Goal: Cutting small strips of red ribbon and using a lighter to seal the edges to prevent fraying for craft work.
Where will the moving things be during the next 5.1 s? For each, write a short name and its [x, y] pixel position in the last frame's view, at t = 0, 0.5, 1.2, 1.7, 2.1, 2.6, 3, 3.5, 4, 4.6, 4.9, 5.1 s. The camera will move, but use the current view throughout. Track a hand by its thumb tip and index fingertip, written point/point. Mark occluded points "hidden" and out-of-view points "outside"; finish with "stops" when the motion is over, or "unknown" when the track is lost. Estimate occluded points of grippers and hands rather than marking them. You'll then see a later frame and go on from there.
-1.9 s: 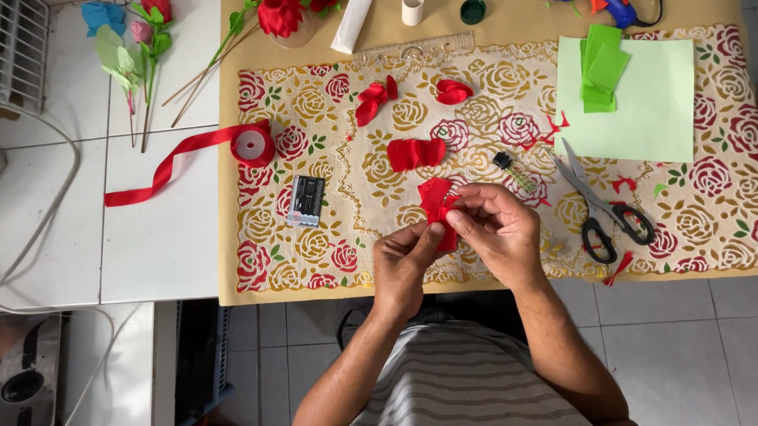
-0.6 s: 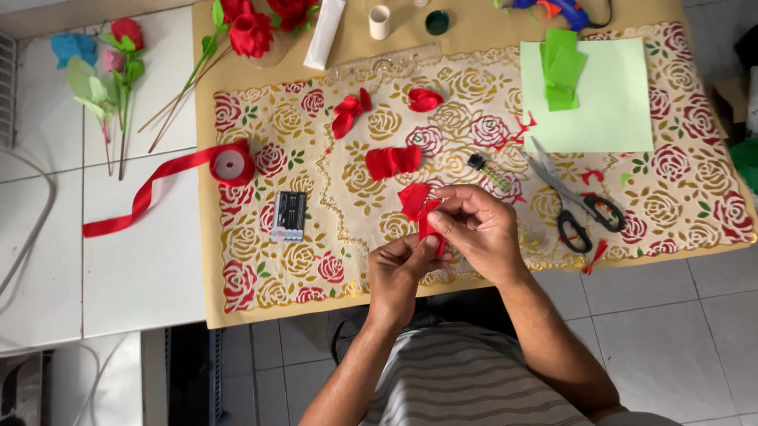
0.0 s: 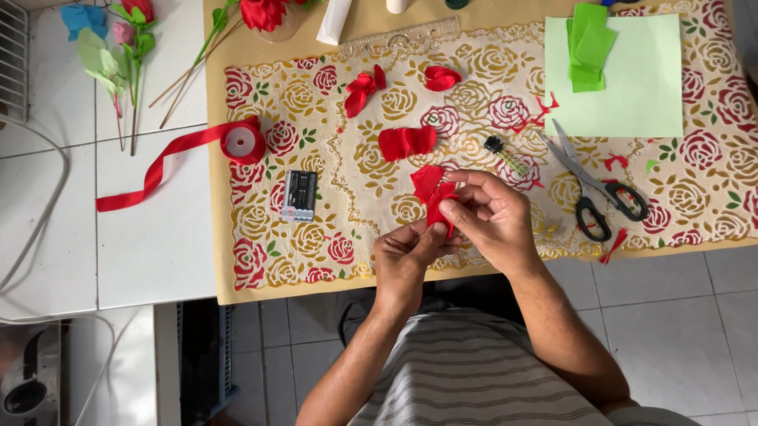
short red ribbon piece: [439, 214] [442, 220] [444, 220] [441, 222] [411, 223] [403, 228] [400, 218] [385, 224] [395, 215] [449, 207] [441, 213] [441, 214]
clear yellowish lighter with black top: [506, 155] [506, 155] [506, 155] [506, 155] [505, 158] [487, 106] stops
left hand: [443, 226]/[448, 226] [437, 210]/[440, 206] [438, 214]/[441, 212] [440, 211]/[438, 211] [406, 221]/[407, 225] [394, 225]/[397, 232] [390, 216]/[390, 223] [374, 222]/[373, 228] [386, 211]/[391, 217] [446, 195]/[445, 200] [436, 204]/[439, 206] [434, 207]/[438, 207]
right hand: [441, 205]/[447, 174] [444, 212]/[451, 176] [444, 202]/[455, 177] [443, 203]/[451, 180] [506, 173]/[515, 157] [547, 185]/[563, 163] [634, 96]/[631, 86] [608, 9]/outside [613, 3]/outside [449, 196]/[443, 197] [438, 189]/[433, 194] [442, 189]/[435, 196]

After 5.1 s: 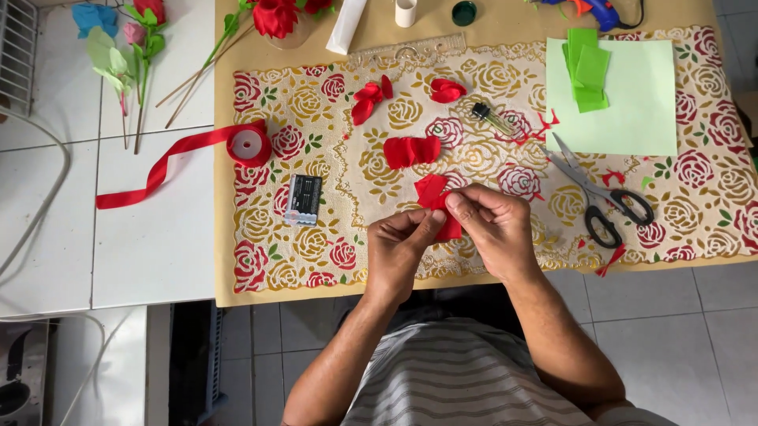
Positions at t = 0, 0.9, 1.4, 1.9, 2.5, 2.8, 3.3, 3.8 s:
short red ribbon piece: [448, 221] [431, 211] [432, 209] [441, 220] [443, 221] [436, 215] [437, 205] [436, 207]
left hand: [442, 214]/[444, 214] [427, 207]/[429, 213] [428, 204]/[434, 206] [434, 211]/[438, 215] [436, 214]/[439, 217] [428, 207]/[433, 212] [432, 204]/[438, 210] [434, 203]/[437, 205]
right hand: [450, 196]/[443, 203] [436, 220]/[439, 193] [436, 223]/[445, 196] [442, 203]/[440, 196] [446, 200]/[444, 201] [445, 214]/[443, 199] [436, 222]/[442, 188] [443, 216]/[450, 191]

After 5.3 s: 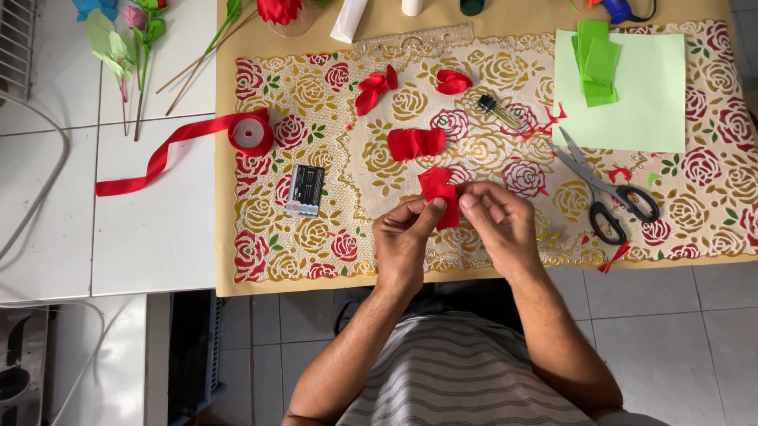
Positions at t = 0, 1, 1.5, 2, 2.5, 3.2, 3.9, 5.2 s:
short red ribbon piece: [445, 207] [450, 203] [445, 225] [447, 231] [443, 226] [456, 254] [450, 250] [447, 249]
clear yellowish lighter with black top: [499, 111] [497, 110] [510, 147] [491, 201] [504, 206] [473, 237] [471, 239] [467, 242]
left hand: [440, 201]/[442, 207] [445, 203]/[445, 207] [444, 225]/[439, 231] [446, 232]/[439, 235] [442, 225]/[437, 231] [455, 254]/[447, 257] [449, 253]/[441, 256] [448, 252]/[441, 257]
right hand: [466, 200]/[460, 202] [494, 112]/[502, 105] [498, 159]/[489, 156] [513, 178]/[469, 213] [535, 190]/[477, 206] [472, 217]/[458, 244] [469, 220]/[453, 243] [466, 225]/[452, 242]

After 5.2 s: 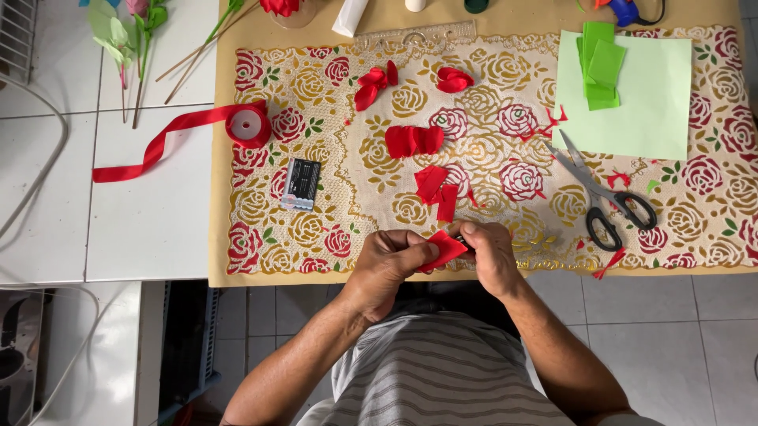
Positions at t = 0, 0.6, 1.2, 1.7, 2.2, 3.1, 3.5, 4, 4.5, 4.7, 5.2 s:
short red ribbon piece: [442, 250] [441, 251] [434, 246] [443, 246] [440, 250] [431, 244] [450, 216] [425, 225] [433, 232] [429, 230] [443, 210]
clear yellowish lighter with black top: [463, 243] [461, 242] [489, 214] [488, 228] [497, 253] [480, 245] [508, 233] [502, 220] [476, 217] [465, 220] [477, 215]
left hand: [443, 252]/[435, 257] [441, 255]/[434, 259] [429, 250]/[429, 250] [437, 247]/[433, 251] [437, 253]/[435, 251] [440, 247]/[432, 250] [444, 216]/[442, 212] [425, 219]/[423, 219] [430, 226]/[429, 226] [432, 222]/[431, 222] [449, 204]/[450, 206]
right hand: [463, 226]/[448, 243] [466, 225]/[452, 244] [488, 223]/[460, 210] [455, 244]/[454, 211] [443, 257]/[453, 229] [447, 239]/[447, 232] [463, 223]/[465, 218] [468, 221]/[485, 183] [452, 227]/[467, 184] [438, 235]/[458, 183] [447, 218]/[470, 187]

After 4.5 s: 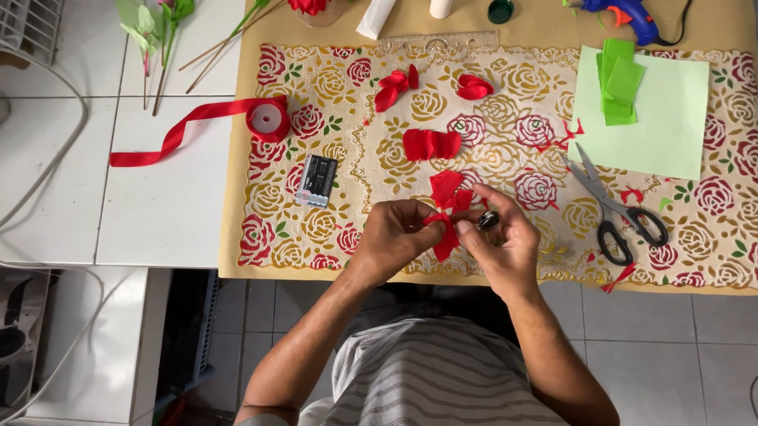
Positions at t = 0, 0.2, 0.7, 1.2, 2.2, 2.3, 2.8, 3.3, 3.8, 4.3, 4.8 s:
short red ribbon piece: [444, 234] [440, 232] [454, 214] [450, 227] [441, 233] [438, 234] [445, 233] [452, 252] [451, 246] [456, 254] [453, 255]
clear yellowish lighter with black top: [488, 222] [477, 225] [487, 220] [507, 210] [483, 231] [486, 229] [494, 228] [482, 243] stops
left hand: [442, 228]/[441, 228] [444, 224]/[443, 224] [462, 208]/[462, 210] [456, 225]/[452, 230] [451, 243]/[447, 241] [454, 238]/[451, 238] [451, 232]/[449, 235] [455, 251]/[451, 254] [454, 246]/[448, 250] [458, 254]/[453, 256] [456, 254]/[451, 257]
right hand: [463, 230]/[480, 189] [448, 238]/[471, 188] [458, 222]/[482, 193] [510, 209]/[486, 209] [451, 234]/[453, 238] [455, 231]/[458, 236] [471, 226]/[468, 234] [488, 223]/[470, 247] [484, 230]/[469, 241] stops

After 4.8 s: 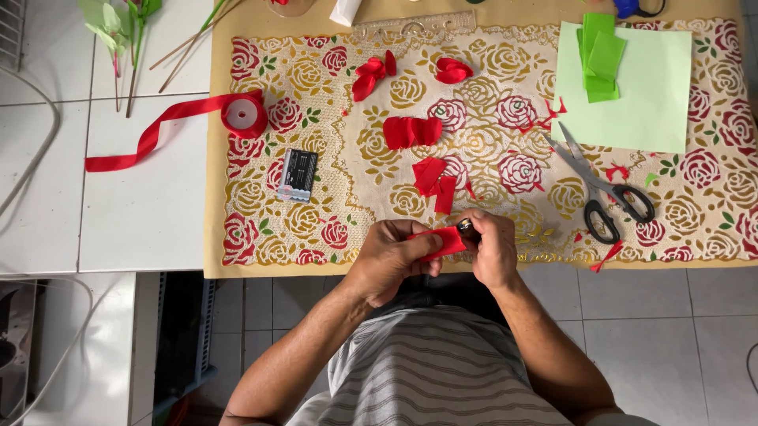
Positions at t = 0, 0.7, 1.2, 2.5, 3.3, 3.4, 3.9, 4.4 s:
short red ribbon piece: [441, 243] [435, 236] [436, 234] [436, 232] [434, 228] [432, 228] [430, 224] [428, 230]
clear yellowish lighter with black top: [468, 231] [465, 235] [465, 234] hidden [507, 188] stops
left hand: [444, 242]/[439, 245] [439, 235]/[434, 239] [438, 232]/[435, 237] [439, 229]/[436, 233] [444, 230]/[442, 232] [443, 229]/[440, 231] [435, 224]/[434, 223] [425, 231]/[427, 227]
right hand: [473, 216]/[457, 228] [469, 219]/[453, 241] [467, 221]/[453, 239] [493, 177]/[501, 170] [447, 226]/[486, 183] [447, 222]/[477, 189] [450, 219]/[461, 185] [443, 244]/[439, 234]

